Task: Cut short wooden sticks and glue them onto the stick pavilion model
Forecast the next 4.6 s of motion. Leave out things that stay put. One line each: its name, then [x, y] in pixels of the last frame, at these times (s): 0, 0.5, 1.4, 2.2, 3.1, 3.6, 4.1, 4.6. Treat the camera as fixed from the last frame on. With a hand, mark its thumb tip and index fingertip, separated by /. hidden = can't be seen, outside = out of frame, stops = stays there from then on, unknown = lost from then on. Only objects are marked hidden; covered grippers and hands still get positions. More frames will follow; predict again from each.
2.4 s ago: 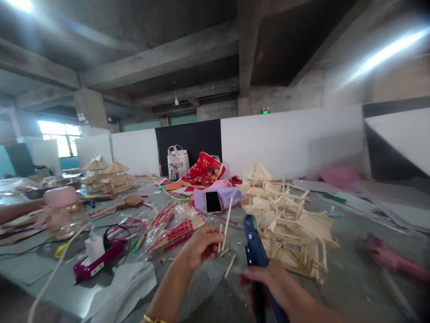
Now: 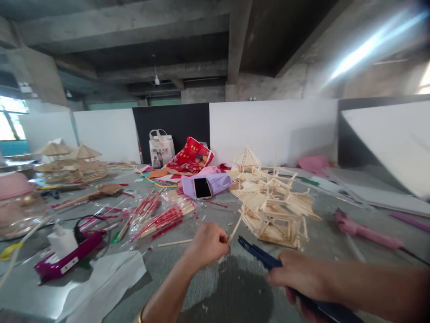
blue cutting pliers: [279, 269] [278, 273] [278, 272] [266, 266] [238, 272] [258, 274] [282, 278] [237, 235]
short wooden measuring stick: [224, 252] [223, 261] [224, 264] [220, 262] [193, 243] [208, 233] [221, 224] [219, 221]
thin wooden stick: [232, 235] [231, 245] [236, 248] [229, 249] [230, 223] [230, 223] [233, 222] [226, 216]
left hand: [226, 248]/[226, 253] [231, 259]/[226, 261] [231, 263]/[226, 264] [226, 264]/[223, 266] [195, 245]/[193, 251] [231, 220]/[227, 221] [228, 225]/[223, 228] [226, 222]/[225, 223]
right hand: [274, 282]/[286, 294] [276, 286]/[278, 288] [276, 283]/[285, 299] [264, 280]/[274, 285] [243, 292]/[254, 298] unknown

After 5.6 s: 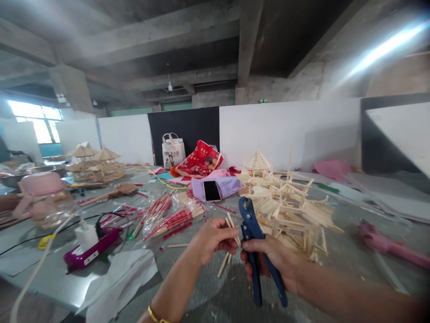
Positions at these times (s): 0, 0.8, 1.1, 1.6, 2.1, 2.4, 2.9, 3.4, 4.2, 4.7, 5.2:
blue cutting pliers: [256, 246] [254, 247] [254, 247] [261, 253] [274, 263] [291, 274] [282, 279] [281, 276] [284, 274] [282, 269] [279, 268]
short wooden measuring stick: [232, 232] [233, 233] [233, 234] [233, 238] [234, 244] [234, 257] hidden hidden [234, 272] [234, 270] [232, 269]
thin wooden stick: [234, 230] [234, 231] [235, 232] [235, 235] [236, 244] [239, 252] [237, 261] [237, 265] [238, 264] [237, 262] [235, 261]
left hand: [240, 231]/[238, 232] [241, 233]/[238, 238] [242, 235]/[239, 240] [243, 239]/[238, 242] [242, 252]/[237, 255] [238, 260]/[236, 266] [233, 272]/[233, 279] [235, 275]/[233, 281] [235, 275]/[235, 280] [234, 272]/[234, 278] [234, 270]/[233, 276]
right hand: [245, 247]/[242, 253] [245, 250]/[241, 253] [245, 251]/[241, 256] [250, 254]/[247, 262] [271, 278]/[274, 297] [293, 293]/[307, 308] [286, 298]/[294, 310] [277, 292]/[292, 307] [287, 290]/[296, 300] [277, 283]/[288, 292] [282, 280]/[292, 291]

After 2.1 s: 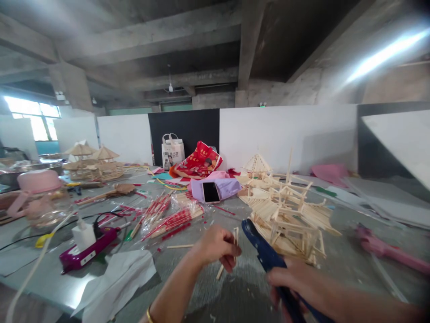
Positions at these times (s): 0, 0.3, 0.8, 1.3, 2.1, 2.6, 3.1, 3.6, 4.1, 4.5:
blue cutting pliers: [274, 265] [290, 275] [282, 281] [281, 277] [283, 276] [282, 271] [279, 270] [271, 256] [259, 250] [261, 255]
short wooden measuring stick: [234, 245] [234, 258] hidden hidden [234, 273] [233, 271] [232, 270] [230, 262] hidden hidden
thin wooden stick: [236, 244] [238, 253] [237, 262] [236, 267] [237, 265] [236, 262] [235, 262] [232, 255] hidden hidden
left hand: [241, 253]/[237, 256] [238, 261]/[236, 267] [233, 273]/[233, 280] [234, 276]/[233, 282] [235, 276]/[234, 281] [234, 273]/[233, 279] [233, 271]/[232, 277] [231, 261]/[231, 268] unknown
right hand: [270, 279]/[273, 298] [293, 294]/[306, 309] [285, 299]/[293, 311] [277, 293]/[292, 308] [287, 292]/[296, 301] [277, 284]/[288, 293] [281, 281]/[292, 293] [269, 270]/[282, 274] [248, 254]/[266, 265] [252, 267]/[271, 272]

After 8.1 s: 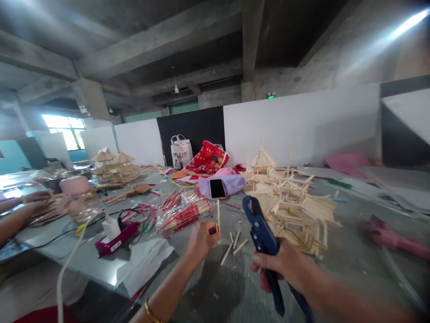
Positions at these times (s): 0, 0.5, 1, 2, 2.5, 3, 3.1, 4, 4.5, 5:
blue cutting pliers: [267, 247] [274, 258] [287, 277] [274, 268] [285, 270] [290, 264] [279, 268] [274, 241] [279, 239] [276, 242]
short wooden measuring stick: [217, 233] [216, 236] [219, 239] [232, 271] [238, 271] [240, 258] [241, 255] [238, 244] [243, 246] [247, 245]
long wooden stick: [218, 221] [218, 224] [221, 225] [234, 250] [241, 250] [240, 239] [239, 237] [227, 227] [233, 230] [239, 228]
left hand: [220, 233]/[219, 238] [221, 237]/[219, 241] [221, 240]/[220, 244] [241, 276]/[237, 276] [245, 275]/[240, 277] [249, 261]/[243, 261] [248, 257]/[243, 257] [243, 237]/[241, 244] [249, 239]/[248, 245] [254, 240]/[256, 247]
right hand: [253, 253]/[255, 258] [266, 265]/[269, 283] [294, 292]/[299, 306] [285, 285]/[291, 292] [287, 285]/[302, 295] [288, 281]/[291, 285] [285, 290]/[283, 289] [255, 256]/[257, 248] [261, 253]/[261, 248] [261, 257]/[261, 253]

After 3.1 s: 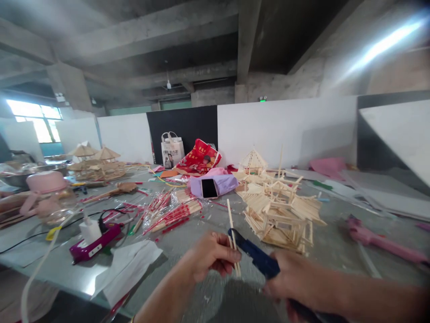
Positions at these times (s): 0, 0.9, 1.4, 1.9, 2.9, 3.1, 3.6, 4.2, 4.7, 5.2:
blue cutting pliers: [270, 267] [267, 241] [272, 239] [269, 242] [281, 282] [277, 289] [282, 287] [281, 284] [269, 277] [260, 275]
short wooden measuring stick: [234, 256] [231, 244] [236, 246] [241, 245] hidden hidden hidden [225, 282] [219, 278] [212, 276]
long wooden stick: [233, 237] [219, 226] [226, 229] [234, 226] [240, 247] [245, 248] [242, 251] [237, 256] [230, 257] [222, 262]
left hand: [240, 258]/[235, 257] [236, 237]/[234, 244] [243, 240]/[241, 245] [248, 240]/[249, 246] [226, 266]/[231, 275] [226, 271]/[232, 281] [224, 273]/[227, 282] [226, 276]/[226, 283] [225, 276]/[221, 281] [220, 275]/[216, 278]
right hand: [277, 289]/[275, 288] [249, 256]/[250, 248] [255, 253]/[254, 248] [255, 258]/[255, 252] [289, 310]/outside [278, 310]/[294, 316] [276, 302]/[291, 316] [275, 301]/[289, 310] [269, 292]/[281, 301] [245, 282]/[270, 298]

